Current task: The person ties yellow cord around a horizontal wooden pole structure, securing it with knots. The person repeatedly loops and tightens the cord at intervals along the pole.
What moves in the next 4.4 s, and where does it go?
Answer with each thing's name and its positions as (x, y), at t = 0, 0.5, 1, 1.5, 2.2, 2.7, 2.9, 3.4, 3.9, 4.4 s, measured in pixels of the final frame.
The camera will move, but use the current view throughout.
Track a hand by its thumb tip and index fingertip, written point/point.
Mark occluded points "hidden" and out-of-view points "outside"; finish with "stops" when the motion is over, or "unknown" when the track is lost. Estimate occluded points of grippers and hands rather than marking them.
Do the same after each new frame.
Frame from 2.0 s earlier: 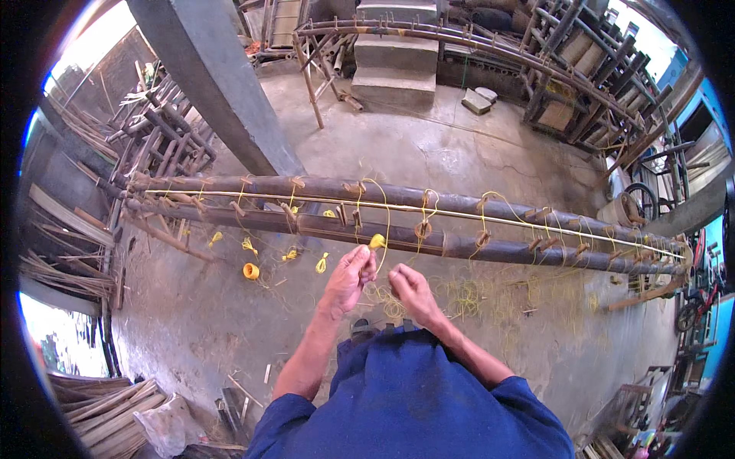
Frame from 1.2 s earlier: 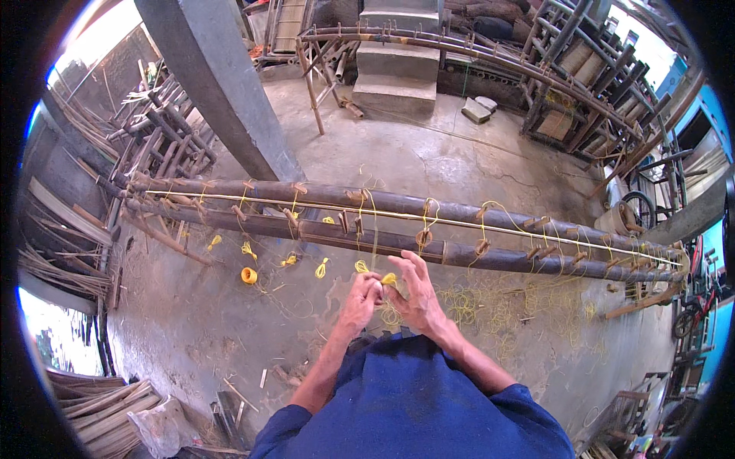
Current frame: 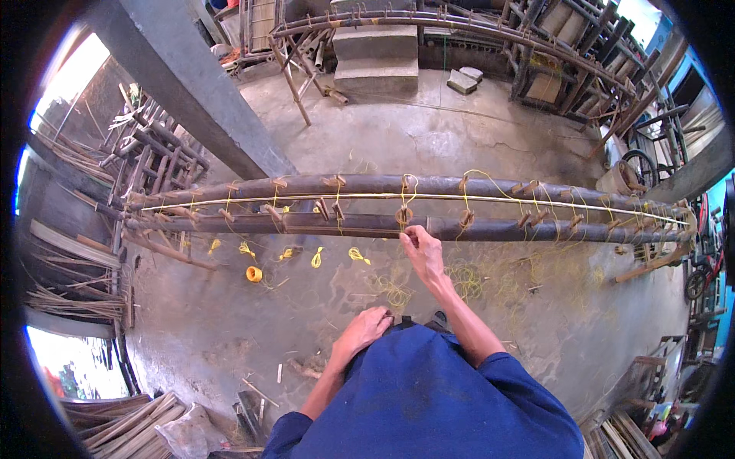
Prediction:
yellow cord bundle: (404, 232) (408, 235) (408, 229) (424, 273) (392, 242) (454, 262) (498, 277) (484, 282) (435, 261) (426, 219)
left hand: (390, 319)/(388, 314) (419, 350)/(414, 344) (416, 363)/(414, 355) (414, 285)/(407, 276) (381, 254)/(384, 257) (374, 264)/(358, 253) (505, 296)/(504, 262) (457, 305)/(462, 312) (424, 274)/(459, 260) (417, 213)/(421, 193)
right hand: (404, 237)/(408, 235) (408, 242)/(409, 239) (409, 224)/(405, 232) (438, 299)/(438, 295) (406, 227)/(400, 237) (476, 282)/(473, 288) (533, 308)/(528, 316) (492, 250)/(482, 267) (450, 239)/(446, 253) (446, 264)/(446, 282)

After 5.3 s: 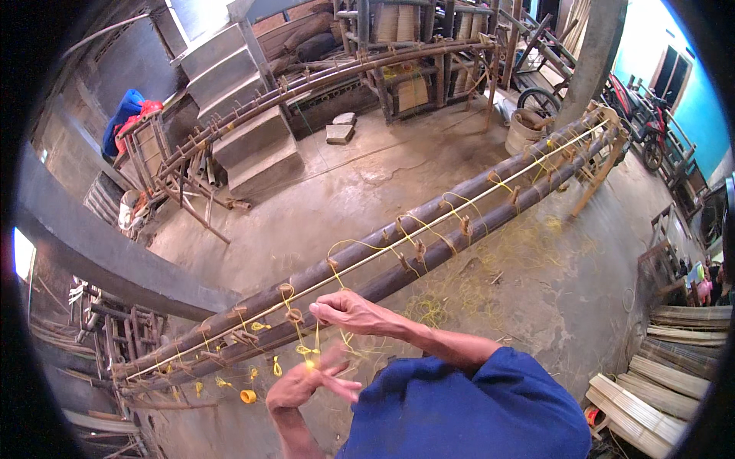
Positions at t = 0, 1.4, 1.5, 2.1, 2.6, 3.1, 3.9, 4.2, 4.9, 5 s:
yellow cord bundle: (310, 363) (275, 358) (306, 359) (329, 362) (281, 351) (302, 353) (311, 350) (317, 341) (331, 354) (332, 352)
left hand: (308, 352)/(326, 326) (268, 342)/(267, 314) (316, 359)/(314, 331) (338, 358)/(351, 343) (278, 334)/(298, 320) (317, 349)/(333, 348) (320, 350)/(344, 355) (308, 333)/(295, 306) (344, 354)/(347, 359) (344, 355)/(345, 359)
right hand: (314, 309)/(328, 322) (335, 353)/(348, 362) (329, 333)/(343, 343) (328, 314)/(343, 326) (349, 339)/(336, 331) (320, 338)/(306, 334) (322, 343)/(313, 337) (327, 328)/(321, 324) (328, 346)/(339, 342) (328, 344)/(343, 343)

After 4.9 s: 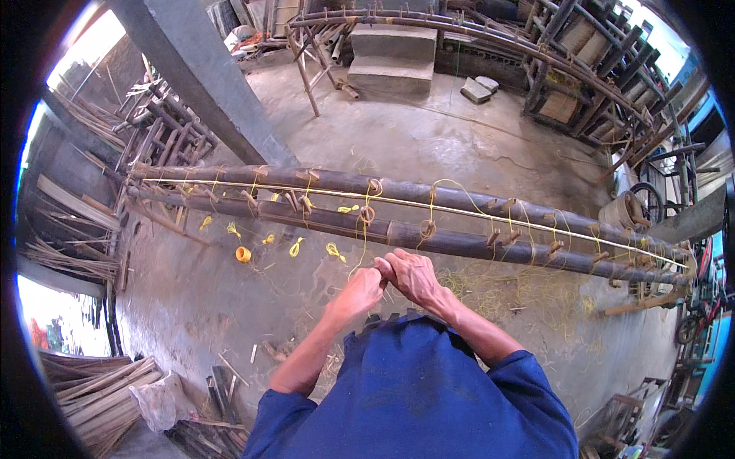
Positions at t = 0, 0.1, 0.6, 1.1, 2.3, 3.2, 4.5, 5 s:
yellow cord bundle: (374, 271) (375, 270) (366, 265) (347, 263) (363, 237) (361, 238) (376, 291) (355, 251)
left hand: (385, 278)/(382, 284) (384, 280)/(380, 283) (360, 272)/(356, 275) (351, 269)/(352, 269) (367, 257)/(371, 265) (353, 243)/(362, 255) (385, 300)/(380, 292) (381, 315)/(379, 310)
right hand: (381, 263)/(390, 265) (381, 261)/(391, 268) (377, 213)/(382, 209) (366, 208)/(371, 205) (383, 260)/(383, 268) (374, 269)/(370, 273) (383, 217)/(380, 220) (377, 196)/(383, 206)

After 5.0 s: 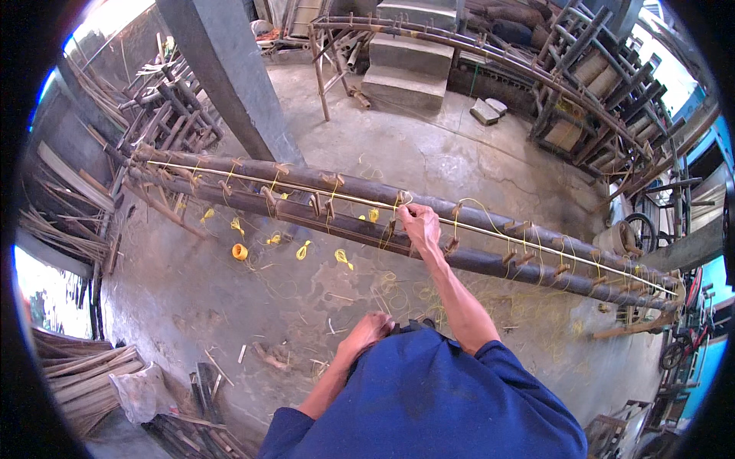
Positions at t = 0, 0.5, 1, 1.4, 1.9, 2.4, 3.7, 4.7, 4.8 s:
yellow cord bundle: (405, 202) (413, 207) (394, 203) (435, 213) (527, 312) (491, 286) (459, 293) (451, 282) (431, 257)
left hand: (392, 325)/(390, 320) (393, 323)/(387, 322) (384, 302)/(384, 295) (383, 320)/(383, 314) (492, 319)/(495, 306) (463, 294)/(476, 296) (439, 271)/(456, 258) (438, 286)/(453, 278) (444, 255)/(469, 247)
right hand: (402, 207)/(405, 218) (414, 215)/(412, 220) (391, 200)/(391, 201) (446, 226)/(440, 230) (543, 318)/(531, 325) (491, 265)/(478, 283) (472, 251)/(462, 272) (460, 250)/(450, 268) (441, 270)/(436, 287)

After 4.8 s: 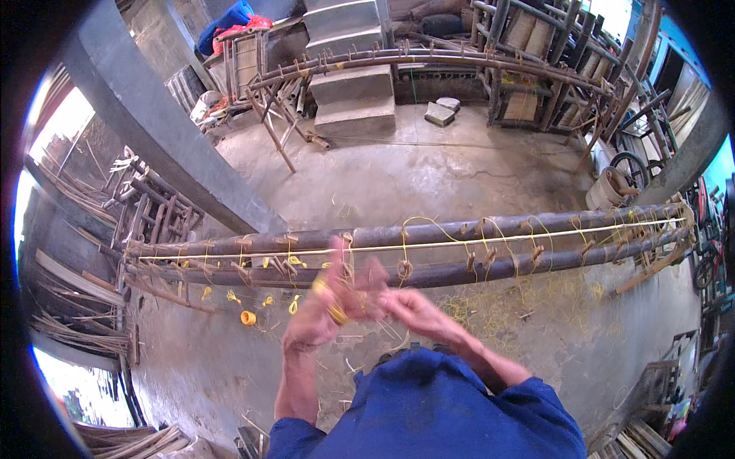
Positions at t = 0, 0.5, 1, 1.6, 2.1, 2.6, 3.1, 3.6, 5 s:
yellow cord bundle: (332, 305) (330, 281) (331, 291) (360, 301) (369, 310) (381, 288) (389, 291) (393, 304) (341, 272)
left hand: (352, 297)/(387, 279) (356, 290)/(369, 266) (318, 264)/(327, 234) (382, 310)/(387, 310) (386, 323)/(394, 340) (390, 296)/(379, 253) (389, 301)/(388, 302) (394, 314)/(388, 315) (336, 287)/(347, 286)
right hand: (383, 302)/(386, 318) (386, 301)/(390, 320) (389, 313)/(394, 325) (386, 305)/(384, 300) (381, 308)/(361, 295) (399, 290)/(395, 282) (401, 296)/(390, 267) (388, 294)/(402, 299) (347, 281)/(353, 278)

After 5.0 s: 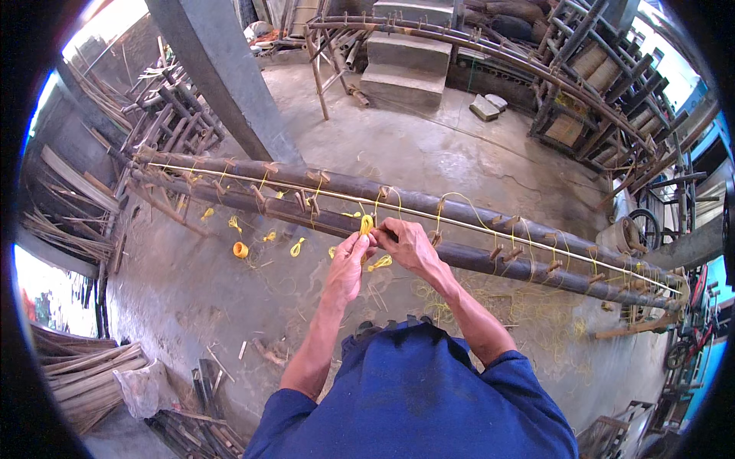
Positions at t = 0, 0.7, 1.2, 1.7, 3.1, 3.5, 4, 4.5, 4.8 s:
yellow cord bundle: (366, 225) (383, 239) (383, 228) (386, 274) (405, 283) (393, 88) stops
loose yellow cord: hidden hidden (425, 252) (425, 252) (425, 252) (425, 252) (435, 269) (521, 398) (522, 351)
left hand: (364, 238)/(374, 239) (380, 246)/(378, 251) (385, 250)/(384, 262) (391, 272)/(394, 276) (385, 289)/(381, 272) (360, 306)/(357, 296) (383, 321)/(387, 313) (500, 400)/(511, 384) (547, 345)/(550, 337)
right hand: (378, 234)/(383, 233) (396, 231)/(393, 240) (401, 264)/(400, 271) (394, 273)/(394, 274) (412, 264)/(413, 262) (454, 214)/(455, 208) (433, 275)/(432, 280) (555, 410)/(540, 409) (517, 365)/(505, 372)

